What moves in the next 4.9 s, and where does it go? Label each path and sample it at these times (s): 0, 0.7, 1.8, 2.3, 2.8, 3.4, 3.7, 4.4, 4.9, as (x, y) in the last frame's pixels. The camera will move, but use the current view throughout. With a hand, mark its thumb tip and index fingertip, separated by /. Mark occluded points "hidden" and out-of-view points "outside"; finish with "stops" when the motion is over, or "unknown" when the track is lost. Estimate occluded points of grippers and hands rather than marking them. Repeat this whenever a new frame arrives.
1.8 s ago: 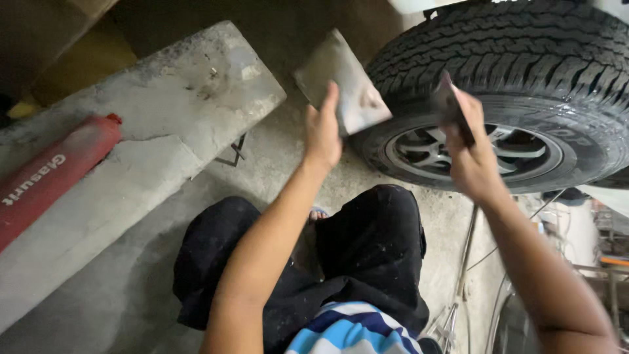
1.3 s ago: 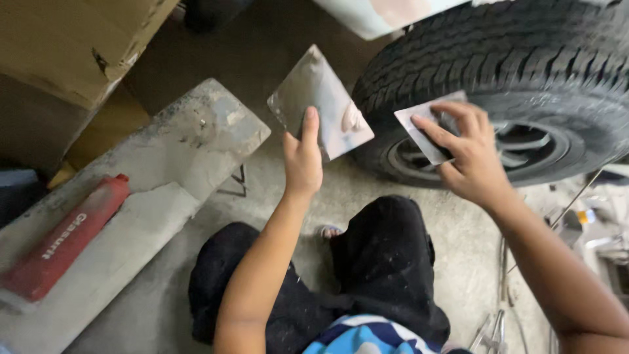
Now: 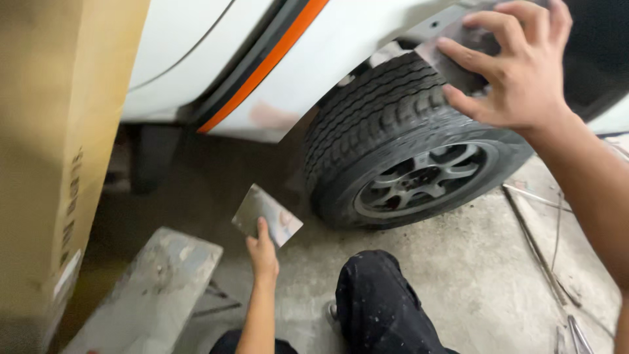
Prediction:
metal filler spreader plate: (267, 216) (262, 213) (262, 212) (263, 213) (262, 212) (256, 214) (254, 217) (303, 263) (246, 242)
metal filler spreader plate: (462, 54) (320, 73) (327, 76) (326, 76) (342, 87) (322, 78) (354, 116) (374, 220) (350, 147)
left hand: (260, 219)/(262, 214) (256, 217)/(267, 216) (256, 217)/(267, 215) (256, 217)/(267, 216) (256, 218)/(266, 216) (251, 219)/(263, 217) (247, 223)/(255, 215) (287, 243)/(303, 240) (229, 244)/(236, 228)
right hand: (447, 95)/(446, 56) (335, 97)/(320, 69) (343, 99)/(330, 73) (338, 91)/(335, 76) (353, 111)/(341, 84) (339, 100)/(325, 78) (345, 158)/(331, 132) (396, 212)/(362, 207) (352, 153)/(350, 139)

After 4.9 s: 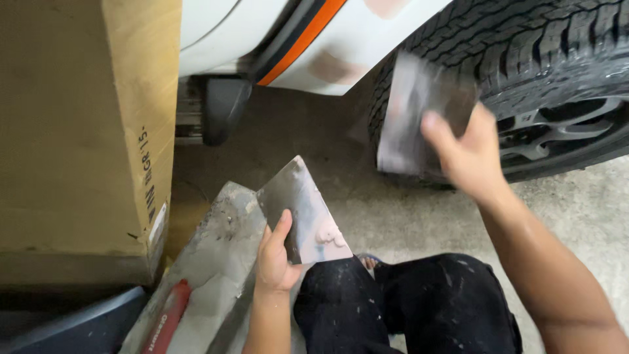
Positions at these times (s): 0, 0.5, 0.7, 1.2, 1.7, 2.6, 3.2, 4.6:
metal filler spreader plate: (303, 213) (294, 222) (292, 223) (292, 224) (298, 208) (386, 190) (427, 228) hidden
metal filler spreader plate: (425, 118) (405, 42) (404, 42) (397, 46) (369, 86) (448, 259) (529, 274) hidden
left hand: (286, 215)/(294, 197) (278, 224)/(285, 208) (276, 224)/(283, 209) (277, 224)/(283, 209) (280, 218)/(286, 207) (372, 180)/(376, 187) (414, 213)/(430, 218) unknown
right hand: (425, 127)/(426, 107) (407, 43)/(407, 27) (404, 39)/(404, 27) (397, 45)/(398, 35) (381, 104)/(372, 84) (452, 289)/(425, 267) (524, 308)/(503, 277) unknown

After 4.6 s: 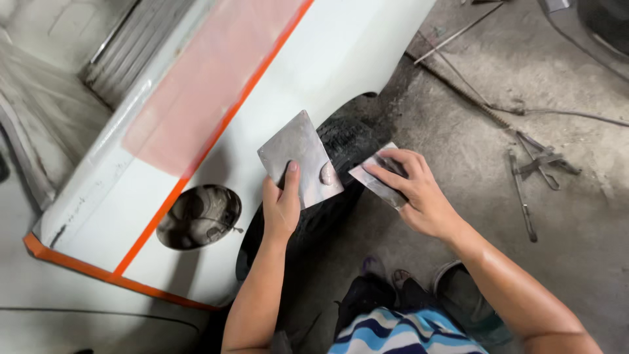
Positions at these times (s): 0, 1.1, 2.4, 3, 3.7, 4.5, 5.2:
metal filler spreader plate: (300, 160) (253, 81) (236, 90) (249, 96) (249, 82) (312, 38) (264, 61)
metal filler spreader plate: (383, 176) outside outside outside outside (370, 26) outside
left hand: (293, 162)/(302, 170) (248, 77)/(238, 72) (231, 88)/(225, 84) (243, 92)/(236, 85) (245, 80)/(236, 74) (310, 44)/(311, 52) (264, 55)/(251, 59)
right hand: (394, 199)/(369, 170) outside outside outside outside (391, 58)/(355, 32) outside

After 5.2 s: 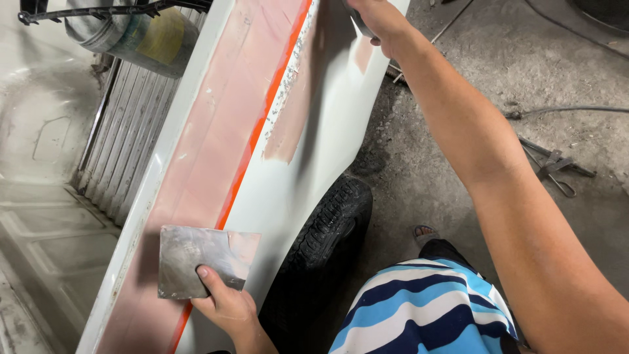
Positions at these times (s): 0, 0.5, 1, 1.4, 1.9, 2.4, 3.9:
metal filler spreader plate: (206, 263) (198, 267) (205, 278) (207, 282) (200, 272) (188, 294) (280, 236)
metal filler spreader plate: (360, 18) (298, 115) (285, 177) (359, 25) (330, 26) (287, 143) (355, 24)
left hand: (202, 269)/(195, 257) (193, 277)/(186, 261) (202, 287)/(197, 271) (203, 290)/(199, 275) (195, 281)/(187, 268) (184, 303)/(180, 283) (262, 243)/(272, 222)
right hand: outside/(347, 9) (299, 133)/(289, 105) (301, 183)/(291, 168) (355, 4)/(352, 18) (330, 43)/(325, 28) (286, 159)/(280, 135) (366, 38)/(359, 21)

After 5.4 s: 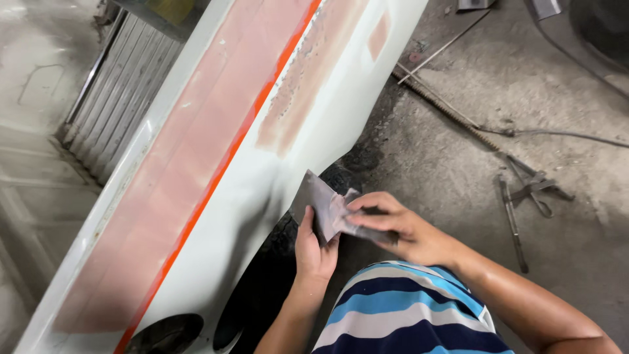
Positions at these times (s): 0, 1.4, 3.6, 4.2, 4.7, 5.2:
metal filler spreader plate: (320, 206) (271, 217) (230, 236) (236, 234) (313, 227) (352, 265)
metal filler spreader plate: (364, 220) outside hidden (297, 167) (335, 277) (396, 202)
left hand: (305, 211)/(318, 202) (255, 218)/(257, 204) (216, 240)/(215, 223) (223, 238)/(221, 219) (301, 224)/(317, 216) (336, 252)/(355, 250)
right hand: (381, 247)/(348, 226) outside (374, 27)/(370, 36) (306, 194)/(289, 161) (359, 279)/(316, 278) (392, 201)/(390, 180)

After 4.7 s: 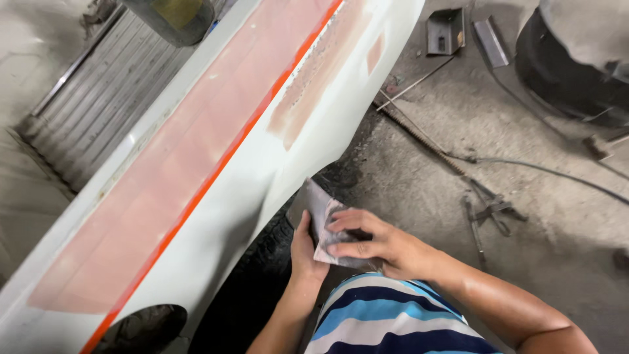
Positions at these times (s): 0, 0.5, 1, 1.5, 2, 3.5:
metal filler spreader plate: (314, 216) (356, 248) (290, 206) (286, 195) (283, 200) (270, 208)
metal filler spreader plate: (350, 246) (399, 187) (406, 168) (403, 63) (376, 21) (353, 120)
left hand: (303, 213)/(318, 207) (342, 234)/(359, 234) (275, 208)/(276, 193) (277, 194)/(272, 182) (272, 199)/(266, 190) (261, 212)/(256, 198)
right hand: (370, 253)/(336, 242) (396, 185)/(393, 168) (414, 159)/(400, 159) (395, 74)/(395, 48) (351, 37)/(357, 14) (367, 125)/(335, 114)

